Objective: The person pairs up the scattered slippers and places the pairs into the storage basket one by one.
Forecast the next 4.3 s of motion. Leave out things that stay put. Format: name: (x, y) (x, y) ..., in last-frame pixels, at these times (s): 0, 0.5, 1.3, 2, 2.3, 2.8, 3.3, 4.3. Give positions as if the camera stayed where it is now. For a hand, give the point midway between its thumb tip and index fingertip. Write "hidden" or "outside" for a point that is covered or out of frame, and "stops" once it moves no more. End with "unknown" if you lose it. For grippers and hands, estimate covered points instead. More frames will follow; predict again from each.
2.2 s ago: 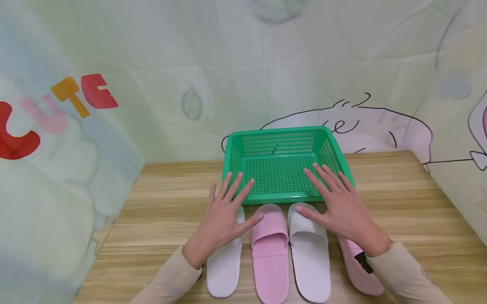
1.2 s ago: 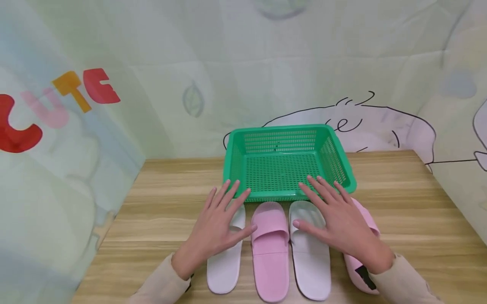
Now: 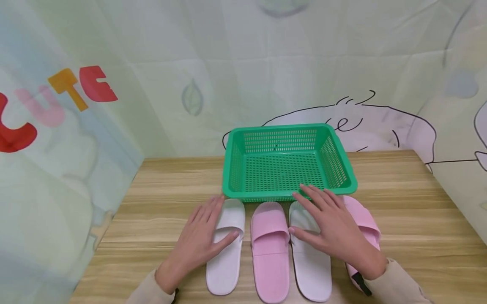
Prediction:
white slipper: (226, 248) (226, 248) (231, 246) (230, 246) (230, 245) (230, 246) (227, 246) (249, 235)
left hand: (222, 213) (225, 216) (221, 216) (216, 231) (212, 223) (213, 222) (212, 229) (224, 229)

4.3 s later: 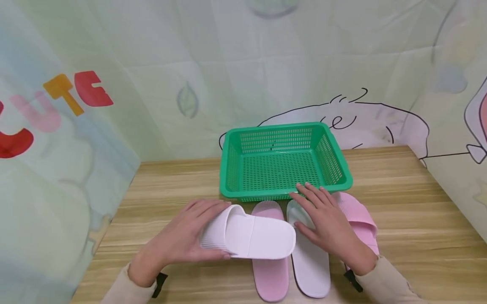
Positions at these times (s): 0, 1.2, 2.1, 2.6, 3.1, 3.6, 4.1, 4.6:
white slipper: (247, 234) (249, 225) (250, 225) (251, 225) (252, 223) (251, 222) stops
left hand: (222, 229) (226, 220) (227, 219) (227, 219) (229, 218) stops
right hand: (283, 207) (294, 220) (308, 218) (307, 222) (306, 223) (305, 222) (306, 222) (310, 222)

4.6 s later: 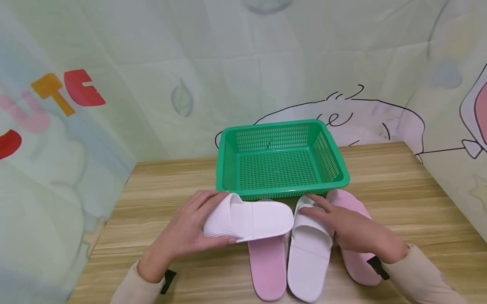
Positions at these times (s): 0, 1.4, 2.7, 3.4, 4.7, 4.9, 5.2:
white slipper: (311, 246) (314, 237) (310, 209) (307, 208) (293, 213) (291, 213) (287, 213)
left hand: (224, 215) (225, 213) (231, 211) (236, 211) (241, 216) stops
right hand: (308, 220) (317, 222) (321, 205) (316, 204) (300, 209) (297, 209) (294, 210)

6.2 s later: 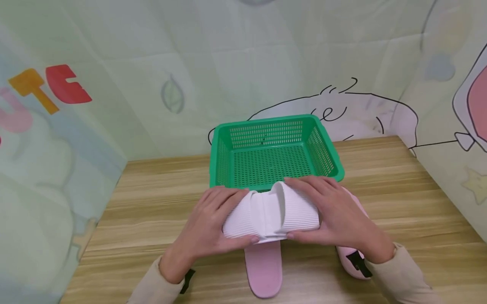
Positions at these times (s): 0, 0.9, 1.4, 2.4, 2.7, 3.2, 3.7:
white slipper: (250, 219) (253, 218) (254, 216) (262, 203) (269, 195) (279, 174) (270, 159)
white slipper: (276, 210) (273, 211) (275, 209) (281, 200) (287, 192) (296, 172) (285, 156)
left hand: (245, 214) (251, 213) (251, 211) (236, 202) (230, 198) (228, 202) (231, 206)
right hand: (277, 208) (266, 212) (267, 212) (279, 202) (287, 193) (297, 173) (286, 159)

